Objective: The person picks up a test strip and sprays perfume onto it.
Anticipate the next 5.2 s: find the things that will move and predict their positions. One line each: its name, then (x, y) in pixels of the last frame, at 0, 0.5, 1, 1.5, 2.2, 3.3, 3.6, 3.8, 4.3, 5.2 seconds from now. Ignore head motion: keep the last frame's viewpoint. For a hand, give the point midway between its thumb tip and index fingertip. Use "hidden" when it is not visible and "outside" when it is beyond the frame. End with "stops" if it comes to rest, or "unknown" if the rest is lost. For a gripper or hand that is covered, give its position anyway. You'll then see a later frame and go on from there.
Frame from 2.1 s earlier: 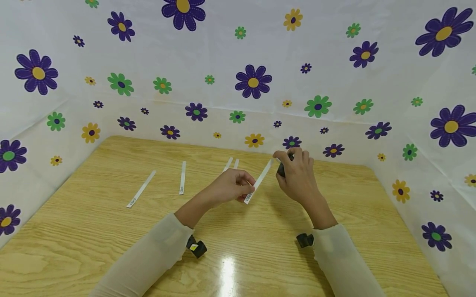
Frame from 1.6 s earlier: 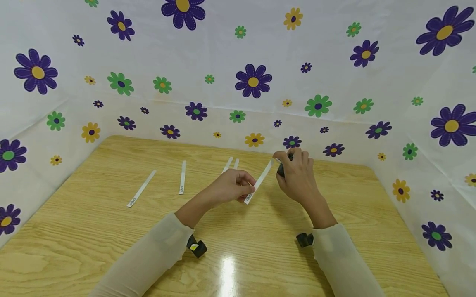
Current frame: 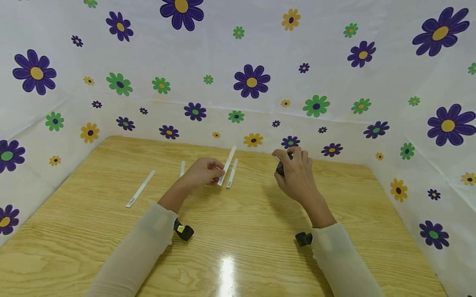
white paper test strip: (227, 166) (215, 168) (214, 170) (214, 172) (216, 173) (221, 171) stops
left hand: (226, 170) (215, 171) (213, 174) (213, 173) (211, 176) (179, 168) (165, 173) (158, 178) (147, 191) (146, 193)

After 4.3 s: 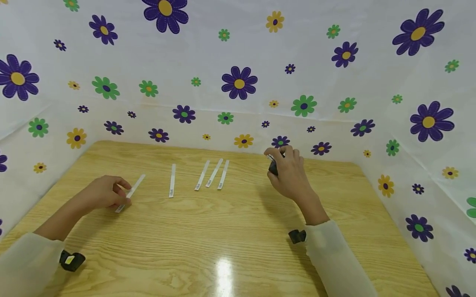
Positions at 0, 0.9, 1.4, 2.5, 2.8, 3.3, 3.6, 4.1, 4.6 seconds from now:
white paper test strip: (131, 193) (132, 192) (137, 187) (192, 176) (208, 176) (231, 176) (244, 177) (249, 179) (250, 178)
left hand: (137, 195) (136, 197) (139, 191) (190, 182) (206, 181) (229, 182) (241, 182) (248, 183) (248, 182)

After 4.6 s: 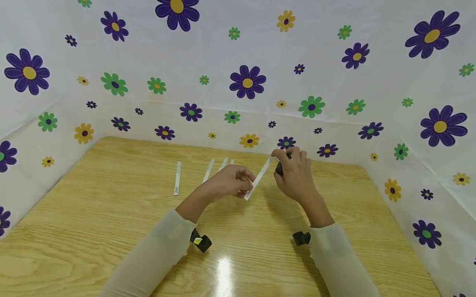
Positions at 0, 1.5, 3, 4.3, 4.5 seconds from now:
white paper test strip: (258, 178) (258, 178) (251, 174) (240, 174) (240, 174)
left hand: (254, 182) (254, 184) (249, 179) (234, 179) (235, 175)

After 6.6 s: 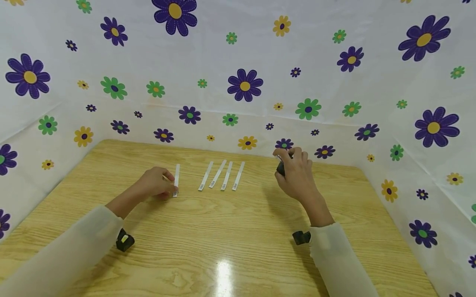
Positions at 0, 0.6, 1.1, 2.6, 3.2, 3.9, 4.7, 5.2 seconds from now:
white paper test strip: (176, 181) (178, 178) (180, 177) (186, 177) (199, 171) (228, 171) (255, 180) (256, 180)
left hand: (180, 185) (180, 186) (181, 184) (185, 181) (198, 176) (225, 175) (251, 185) (255, 186)

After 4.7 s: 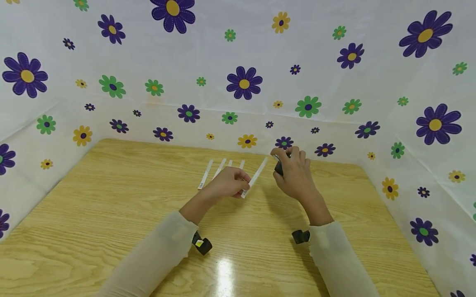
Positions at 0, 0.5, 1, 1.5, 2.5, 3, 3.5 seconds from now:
white paper test strip: (254, 177) (257, 178) (258, 178) (258, 177) (258, 178) (253, 177) (234, 171)
left hand: (251, 183) (255, 184) (255, 184) (254, 185) (254, 185) (250, 183) (231, 178)

